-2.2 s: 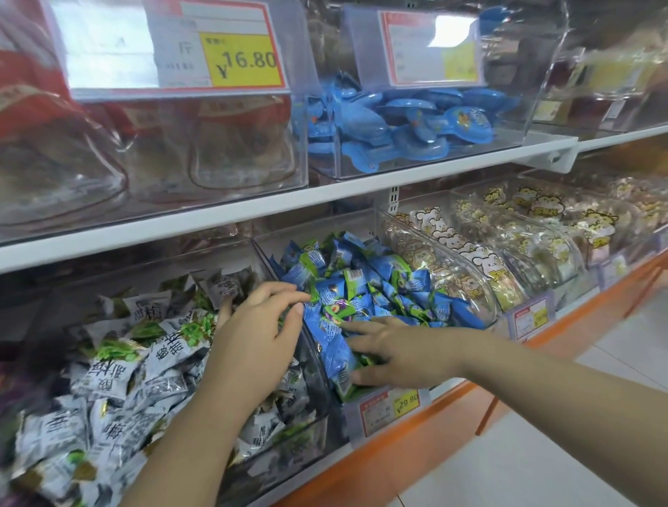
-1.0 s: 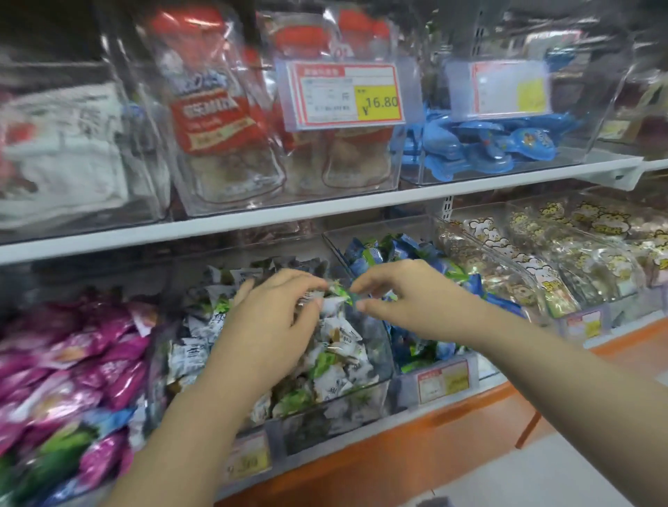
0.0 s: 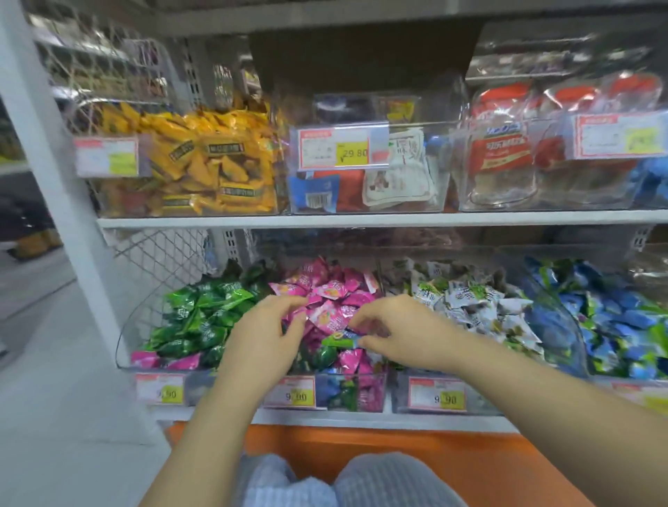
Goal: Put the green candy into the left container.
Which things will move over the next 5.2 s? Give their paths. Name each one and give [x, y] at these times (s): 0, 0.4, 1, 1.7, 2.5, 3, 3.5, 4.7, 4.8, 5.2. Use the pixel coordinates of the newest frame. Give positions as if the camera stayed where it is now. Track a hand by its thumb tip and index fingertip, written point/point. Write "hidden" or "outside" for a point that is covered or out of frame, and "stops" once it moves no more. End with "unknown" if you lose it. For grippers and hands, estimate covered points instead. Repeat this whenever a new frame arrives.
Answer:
blue and green candy packet: [340, 341] [343, 336] [293, 320] [282, 323] [283, 326] [287, 341] [292, 347] [293, 346] [293, 345] [301, 343]
blue and green candy packet: [330, 389] [330, 389] [330, 389] [330, 389] [326, 379] [340, 367] [339, 368] [342, 360] [340, 356] [349, 306]
left hand: [303, 312]/[309, 298] [298, 315]/[307, 300] [287, 321]/[288, 297] [272, 324]/[272, 299] [274, 327]/[276, 302] [281, 338]/[284, 311] [285, 344]/[289, 318] [285, 344]/[289, 319] [286, 344]/[289, 319] [298, 338]/[299, 315]
right hand: [353, 335]/[344, 320] [335, 332]/[327, 319] [315, 332]/[309, 319] [322, 394]/[314, 367] [324, 379]/[324, 381] [322, 385]/[321, 379] [336, 386]/[327, 374] [334, 388]/[319, 365] [331, 379]/[322, 358] [345, 314]/[346, 304]

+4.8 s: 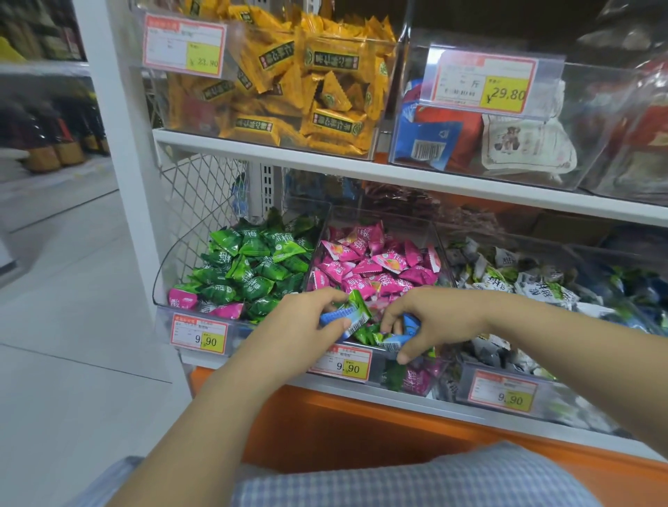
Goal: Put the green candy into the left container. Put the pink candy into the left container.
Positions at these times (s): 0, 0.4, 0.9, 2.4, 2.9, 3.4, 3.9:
blue and green candy packet: [347, 313] [357, 311] [525, 289] hidden hidden hidden hidden
blue and green candy packet: [397, 333] [421, 281] [615, 301] hidden hidden hidden hidden
white candy packet: hidden [440, 334] [440, 334] [440, 334] [436, 335] [468, 275] [491, 286]
left hand: [350, 312]/[352, 284] [362, 307]/[362, 282] [537, 295]/[528, 263] [399, 286]/[405, 272] [332, 301]/[343, 281] [360, 287]/[372, 268] [354, 303]/[367, 285]
right hand: [390, 357]/[376, 333] [418, 290]/[418, 279] [603, 308]/[612, 293] [446, 300]/[432, 295] [431, 351]/[410, 312] [464, 278]/[458, 261] [505, 307]/[499, 274]

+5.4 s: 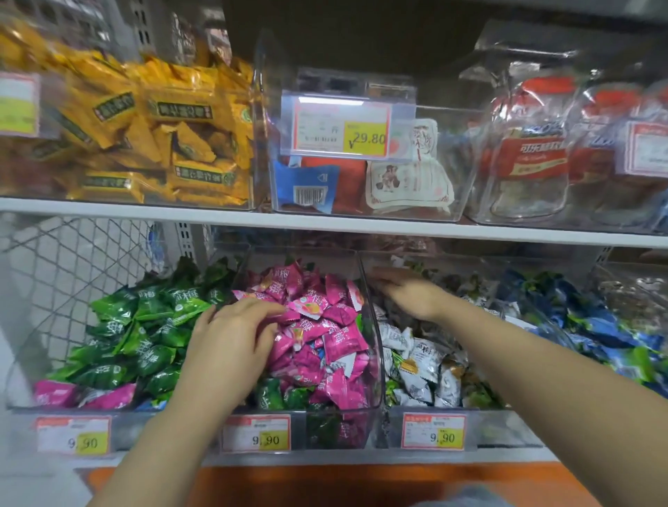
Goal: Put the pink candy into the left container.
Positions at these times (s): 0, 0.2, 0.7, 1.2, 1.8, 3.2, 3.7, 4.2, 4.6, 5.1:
white candy packet: [344, 364] [344, 364] [335, 361] [349, 320] hidden hidden hidden hidden hidden hidden
green candy packet: hidden hidden [219, 401] [219, 401] [219, 401] [234, 427] [197, 402] [118, 347] [18, 357] hidden
green candy packet: hidden hidden [263, 399] [263, 399] [263, 399] [263, 399] [263, 399] [232, 388] [231, 373] [179, 341]
left hand: [273, 328]/[284, 310] [265, 325]/[275, 309] [249, 331]/[261, 312] [267, 364]/[275, 345] [271, 373]/[279, 360] [278, 385]/[280, 378] [241, 337]/[238, 337] [162, 314]/[171, 302] [111, 331]/[116, 310] [148, 322]/[135, 294]
right hand: [376, 281]/[362, 275] [358, 298]/[346, 293] [343, 362]/[335, 357] [344, 325]/[337, 321] [347, 342]/[335, 333] [438, 298]/[425, 289] [349, 325]/[341, 319] [241, 392]/[217, 362] [232, 380]/[221, 358] [187, 336]/[165, 332]

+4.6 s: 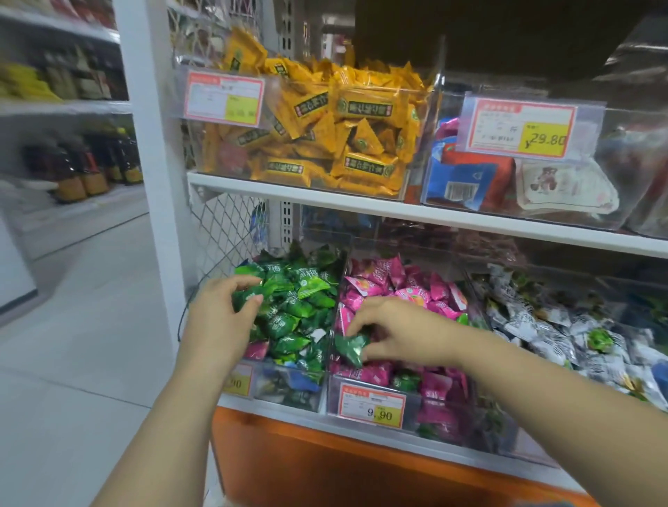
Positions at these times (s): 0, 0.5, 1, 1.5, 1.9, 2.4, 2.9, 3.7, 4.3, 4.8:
green candy packet: [352, 347] [315, 310] hidden hidden hidden hidden hidden hidden hidden hidden
green candy packet: hidden [364, 352] [364, 344] [388, 323] [376, 320] [346, 302] [334, 295] [286, 274] [241, 272] hidden
green candy packet: [405, 382] [405, 382] [405, 382] [405, 382] [405, 382] [409, 381] [400, 355] [271, 280] [234, 279] hidden
green candy packet: hidden [350, 352] [350, 352] [350, 352] [350, 352] [350, 352] [350, 352] [350, 352] [362, 346] hidden
left hand: [259, 293]/[262, 277] [291, 290]/[273, 266] [324, 321]/[297, 268] [322, 291]/[310, 266] [383, 328]/[391, 302] [343, 298]/[356, 285] [336, 297]/[345, 280] [306, 272]/[295, 248] [265, 270]/[251, 250] [288, 265]/[278, 225]
right hand: [353, 354]/[340, 332] [320, 307]/[301, 301] [363, 351]/[348, 320] [396, 317]/[399, 321] [386, 317]/[381, 318] [415, 369]/[390, 365] [405, 356]/[401, 348] [358, 338]/[349, 338] [361, 342]/[368, 334] [317, 258]/[298, 235]

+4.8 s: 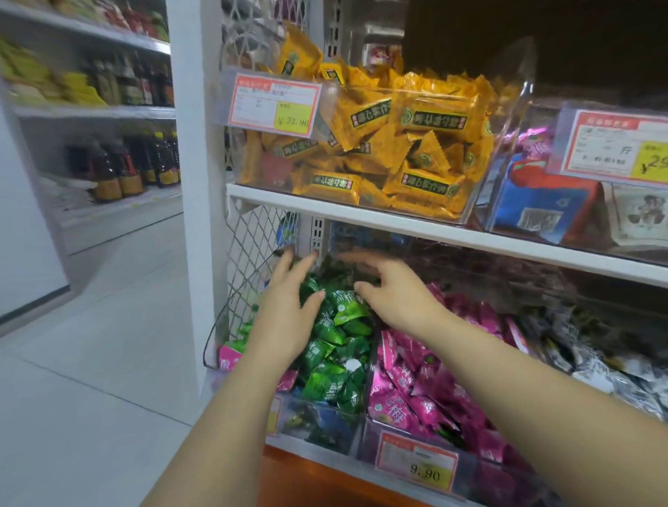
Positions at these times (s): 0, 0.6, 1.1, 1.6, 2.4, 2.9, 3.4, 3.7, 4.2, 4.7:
green candy packet: [528, 371] [528, 371] [528, 371] [526, 373] [524, 384] [522, 360] [605, 344] [624, 341] [603, 337] [508, 324]
green candy packet: hidden hidden hidden hidden [538, 336] [538, 336] [538, 336] [494, 317] [528, 299] [475, 307]
left hand: [325, 287]/[316, 243] [328, 287]/[325, 263] [470, 316]/[473, 289] [516, 366]/[518, 342] [485, 362]/[479, 359] [536, 358]/[532, 346] [553, 314]/[566, 313] [504, 326]/[502, 309] [534, 286]/[521, 282] [517, 318]/[497, 295]
right hand: [356, 281]/[336, 254] [457, 330]/[438, 309] [529, 359]/[502, 330] [561, 380]/[536, 355] [560, 390]/[537, 357] [567, 382]/[545, 349] [590, 356]/[598, 335] [617, 348]/[624, 324] [602, 347]/[604, 312] [539, 353]/[543, 331]

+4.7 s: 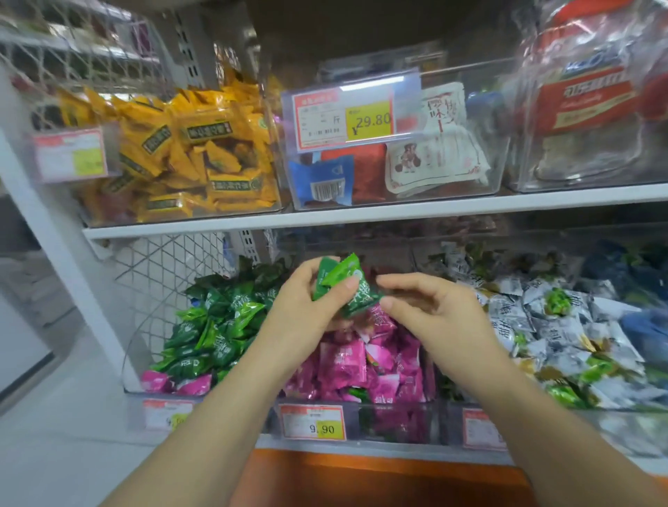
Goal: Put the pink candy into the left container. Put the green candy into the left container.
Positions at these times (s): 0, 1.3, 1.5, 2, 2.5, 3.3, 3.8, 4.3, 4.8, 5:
left hand: [356, 276]/[347, 259] [385, 332]/[392, 316] [382, 307]/[393, 299] [383, 296]/[386, 271] [435, 225]/[429, 222] [388, 281]/[392, 269] [390, 237]/[388, 250] [397, 261]/[399, 262] [385, 297]/[387, 288] [381, 299]/[389, 292]
right hand: [379, 301]/[372, 281] [410, 305]/[404, 294] [414, 307]/[406, 292] [416, 308]/[405, 292] stops

